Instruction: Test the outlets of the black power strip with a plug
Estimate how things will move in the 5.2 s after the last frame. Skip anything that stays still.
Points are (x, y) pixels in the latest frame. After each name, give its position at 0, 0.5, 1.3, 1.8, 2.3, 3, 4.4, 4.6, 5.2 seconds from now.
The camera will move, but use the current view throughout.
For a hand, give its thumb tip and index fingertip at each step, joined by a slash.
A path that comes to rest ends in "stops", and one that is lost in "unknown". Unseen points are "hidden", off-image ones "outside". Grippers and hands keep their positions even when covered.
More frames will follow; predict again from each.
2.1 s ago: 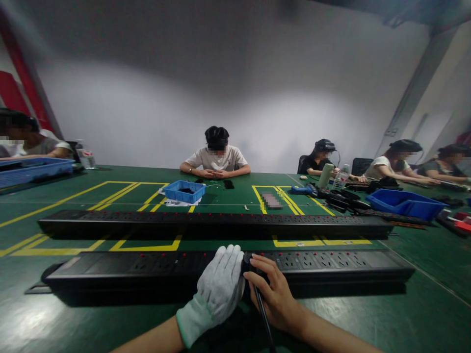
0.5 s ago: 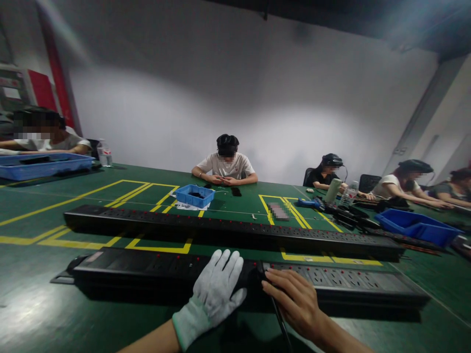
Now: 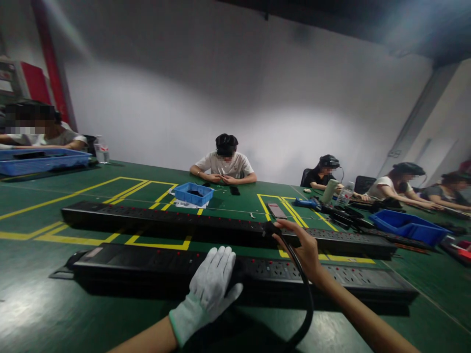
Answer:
black plug with cable: (269, 229) (245, 254) (238, 260) (239, 260) (238, 261) (238, 262) (237, 260) (237, 260) (236, 266)
left hand: (237, 280)/(237, 254) (227, 278)/(228, 254) stops
right hand: (277, 234)/(277, 223) (246, 251)/(248, 245) (242, 256)/(238, 253) (251, 264)/(246, 252) (250, 263)/(242, 252) (252, 261)/(243, 254) (247, 263)/(241, 263) (247, 263)/(241, 263) (248, 278)/(238, 279)

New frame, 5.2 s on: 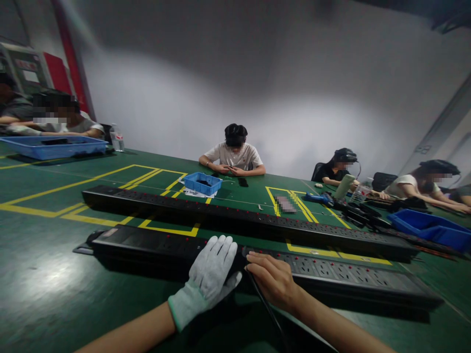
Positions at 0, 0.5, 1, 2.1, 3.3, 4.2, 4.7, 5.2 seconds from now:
black plug with cable: (244, 257) (244, 260) (243, 259) (283, 269) (284, 271) (287, 266) (286, 260) (286, 261)
left hand: (234, 270)/(236, 246) (235, 271)/(238, 249) (231, 269)/(240, 249) (270, 285)/(279, 263) (268, 284)/(279, 263) (272, 281)/(281, 263) (270, 279)/(280, 263) (273, 276)/(276, 255)
right hand: (256, 270)/(245, 269) (252, 286)/(242, 269) (238, 299)/(250, 296) (288, 298)/(293, 314) (289, 299)/(293, 312) (303, 284)/(287, 275) (297, 266)/(289, 263) (306, 277)/(295, 272)

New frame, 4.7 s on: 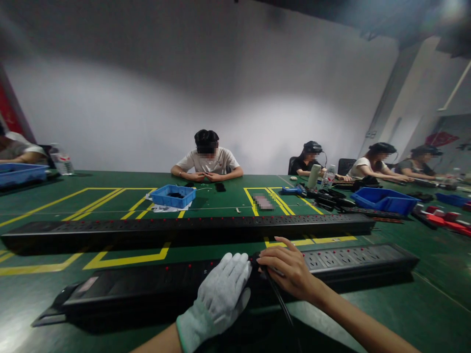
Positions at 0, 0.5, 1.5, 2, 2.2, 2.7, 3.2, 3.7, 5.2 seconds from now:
black plug with cable: (255, 262) (256, 262) (232, 259) (235, 263) (233, 263) (227, 264) (230, 269) (234, 268) (235, 267)
left hand: (243, 285)/(251, 265) (246, 281)/(247, 257) (222, 284)/(222, 259) (222, 287)/(223, 259) (223, 285)/(223, 259) (223, 287)/(222, 259) (224, 287)/(223, 260) (227, 286)/(230, 261) (225, 282)/(230, 260)
right hand: (266, 265)/(259, 264) (275, 274)/(264, 272) (238, 256)/(235, 253) (260, 282)/(239, 258) (257, 290)/(237, 257) (253, 278)/(230, 261) (255, 293)/(234, 277) (251, 297)/(236, 278) (249, 294)/(236, 275)

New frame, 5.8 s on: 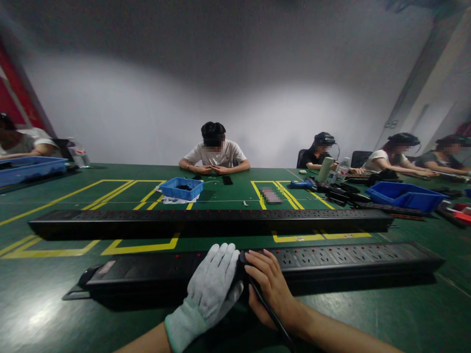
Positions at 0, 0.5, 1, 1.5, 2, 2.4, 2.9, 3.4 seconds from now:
right hand: (258, 286)/(244, 269) (257, 287)/(244, 269) (257, 287)/(243, 270) (259, 283)/(243, 266) (257, 279)/(246, 255) (253, 276)/(246, 252) stops

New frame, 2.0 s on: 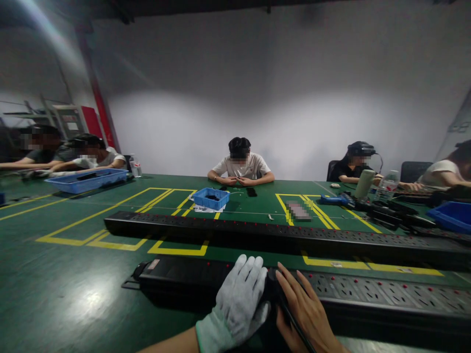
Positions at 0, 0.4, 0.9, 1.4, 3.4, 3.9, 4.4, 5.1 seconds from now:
left hand: (267, 300)/(266, 271) (269, 303)/(265, 271) (269, 302)/(266, 270) (268, 301)/(264, 270) (255, 276)/(263, 266) (263, 291)/(265, 270) (260, 298)/(265, 272) (262, 301)/(267, 275)

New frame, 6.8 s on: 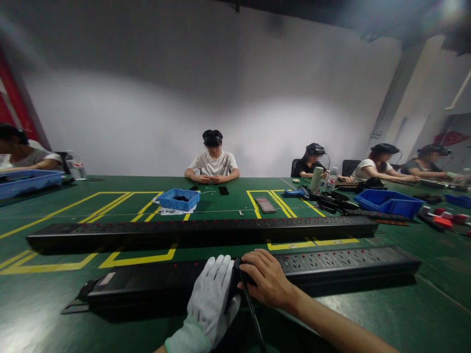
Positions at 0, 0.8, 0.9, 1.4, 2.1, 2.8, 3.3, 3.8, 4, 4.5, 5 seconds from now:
right hand: (241, 281)/(239, 269) (242, 268)/(240, 259) (243, 268)/(240, 260) (245, 271)/(241, 261) (245, 280)/(239, 273) (242, 278)/(240, 274) (242, 283)/(238, 276) (252, 279)/(239, 274) (250, 264)/(241, 261) (249, 279)/(241, 279) (249, 264)/(242, 261)

